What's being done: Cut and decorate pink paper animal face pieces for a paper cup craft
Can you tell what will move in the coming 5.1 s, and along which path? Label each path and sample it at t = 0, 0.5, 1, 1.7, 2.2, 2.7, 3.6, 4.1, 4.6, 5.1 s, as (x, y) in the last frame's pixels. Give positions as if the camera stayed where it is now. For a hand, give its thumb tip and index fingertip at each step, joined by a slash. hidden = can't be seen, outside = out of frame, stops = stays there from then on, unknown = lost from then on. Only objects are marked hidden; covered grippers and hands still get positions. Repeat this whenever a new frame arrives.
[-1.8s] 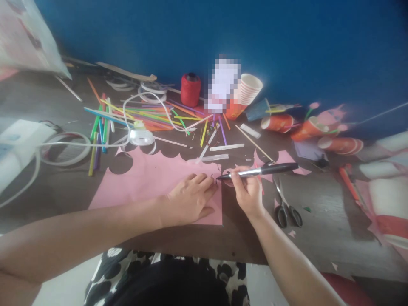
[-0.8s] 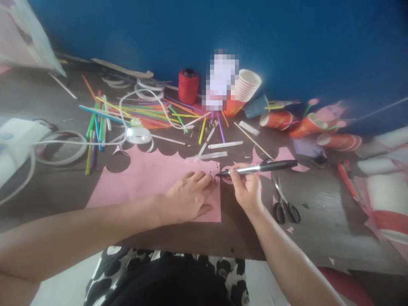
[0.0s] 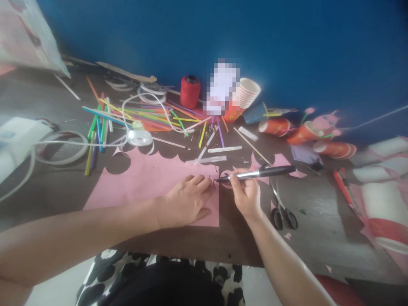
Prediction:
left hand: (210, 211)/(217, 189) (211, 211)/(216, 190) (210, 212)/(216, 190) (210, 210)/(215, 188) (209, 222)/(213, 198) stops

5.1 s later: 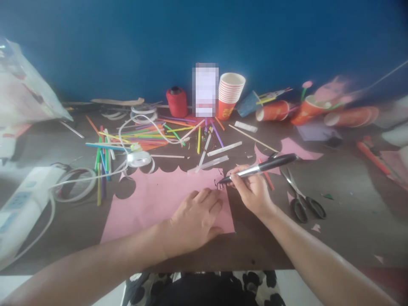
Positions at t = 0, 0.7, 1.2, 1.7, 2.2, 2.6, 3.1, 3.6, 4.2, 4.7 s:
black and silver marker: (251, 171) (250, 171) (251, 171) (250, 171) (249, 172) (268, 171) (234, 203) (264, 169) (246, 191) (253, 202)
black marker cap: (279, 162) (278, 160) (275, 159) (274, 159) (272, 159) (310, 164) (241, 238) (218, 225) (217, 203) (219, 209)
left hand: (222, 229)/(223, 202) (222, 228)/(224, 203) (222, 228)/(224, 201) (220, 226)/(222, 202) (220, 227)/(223, 199) (220, 216)/(220, 199) (229, 229)/(231, 219) (227, 227)/(216, 226) (220, 210)/(216, 206) (220, 224)/(217, 202)
right hand: (232, 177)/(230, 176) (234, 177)/(231, 178) (233, 178)/(230, 180) (232, 178)/(229, 181) (232, 178)/(230, 182) (251, 172)/(245, 172) (232, 189)/(219, 177) (255, 169)/(252, 160) (242, 191)/(227, 194) (246, 205)/(231, 202)

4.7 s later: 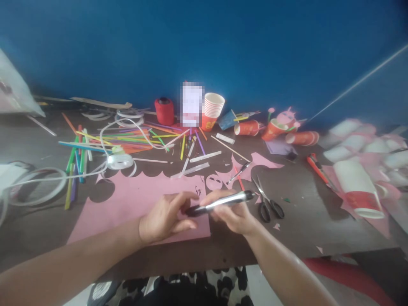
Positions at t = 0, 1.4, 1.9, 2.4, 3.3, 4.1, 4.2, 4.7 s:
black and silver marker: (224, 201) (235, 153) stops
white marker: (205, 156) (213, 183) (215, 200) (338, 195) (266, 188) (211, 198) (213, 198) (215, 205)
white marker cap: hidden (190, 194) (190, 205) (191, 210) hidden hidden hidden hidden
left hand: (196, 223)/(195, 204) (191, 200)/(188, 207) (189, 209)/(184, 216) (188, 213)/(196, 213) (191, 202)/(196, 198) (188, 207)/(193, 205) (188, 208)/(194, 205) (186, 208)/(197, 203)
right hand: (218, 203)/(206, 202) (197, 190)/(195, 192) (197, 205)/(194, 204) (353, 183)/(291, 168) (266, 197)/(257, 187) (209, 200)/(206, 193) (209, 198)/(207, 193) (212, 203)/(206, 197)

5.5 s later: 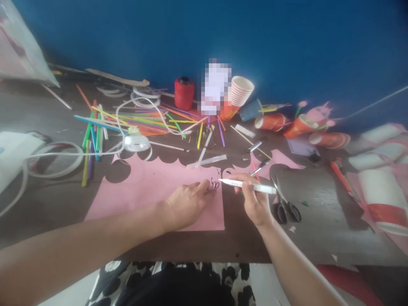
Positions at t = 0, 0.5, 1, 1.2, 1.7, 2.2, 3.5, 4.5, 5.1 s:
white marker: (247, 185) (242, 183) (241, 182) (242, 182) (241, 183) (243, 183) (241, 181) stops
right hand: (244, 181)/(230, 180) (234, 177)/(228, 185) (232, 178)/(227, 186) (234, 177)/(229, 184) (232, 179)/(227, 186) (233, 180)/(229, 185) (233, 178)/(228, 184) stops

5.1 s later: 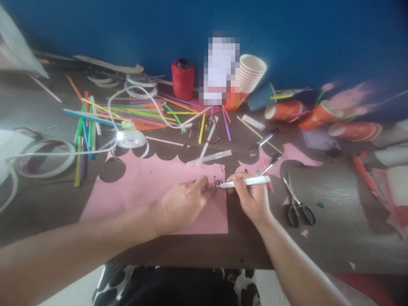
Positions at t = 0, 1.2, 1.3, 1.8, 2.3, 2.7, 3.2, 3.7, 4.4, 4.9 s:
white marker: (245, 182) (245, 182) (245, 182) (244, 182) (247, 179) (253, 176) (253, 181) (255, 181) (241, 185) (263, 193)
white marker cap: hidden hidden hidden hidden hidden hidden (201, 169) (207, 182) (215, 187) (234, 194)
left hand: (199, 196)/(212, 191) (199, 196)/(211, 191) (198, 197)/(212, 191) (199, 197)/(212, 191) (200, 196)/(214, 189) (203, 190)/(217, 186) (205, 171)/(208, 164) (209, 186)/(212, 182) (217, 192)/(219, 188) (218, 201)/(218, 180)
right hand: (234, 178)/(228, 184) (235, 178)/(229, 182) (235, 178)/(228, 183) (234, 178)/(229, 185) (237, 175)/(232, 184) (249, 168)/(236, 178) (245, 175)/(236, 180) (251, 177)/(241, 179) (238, 188)/(230, 184) (253, 193)/(244, 193)

